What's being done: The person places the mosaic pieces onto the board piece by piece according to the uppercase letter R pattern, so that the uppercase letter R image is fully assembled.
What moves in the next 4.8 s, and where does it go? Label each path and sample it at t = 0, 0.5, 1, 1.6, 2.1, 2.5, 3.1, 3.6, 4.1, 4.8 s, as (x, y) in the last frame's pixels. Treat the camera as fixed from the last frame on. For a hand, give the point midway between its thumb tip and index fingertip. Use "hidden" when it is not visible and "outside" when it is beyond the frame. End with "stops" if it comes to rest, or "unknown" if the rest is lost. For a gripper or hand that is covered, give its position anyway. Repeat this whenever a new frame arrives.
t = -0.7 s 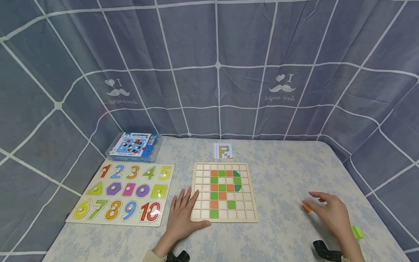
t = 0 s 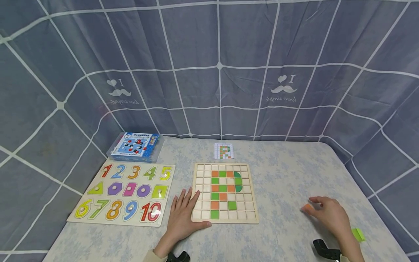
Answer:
orange square mosaic tile: (306, 208) (308, 209) (308, 208) (306, 207) (288, 203) (259, 205) (244, 212) stops
right hand: (305, 204) (303, 208) (303, 209) (299, 207) (282, 205) (255, 207) (240, 215) stops

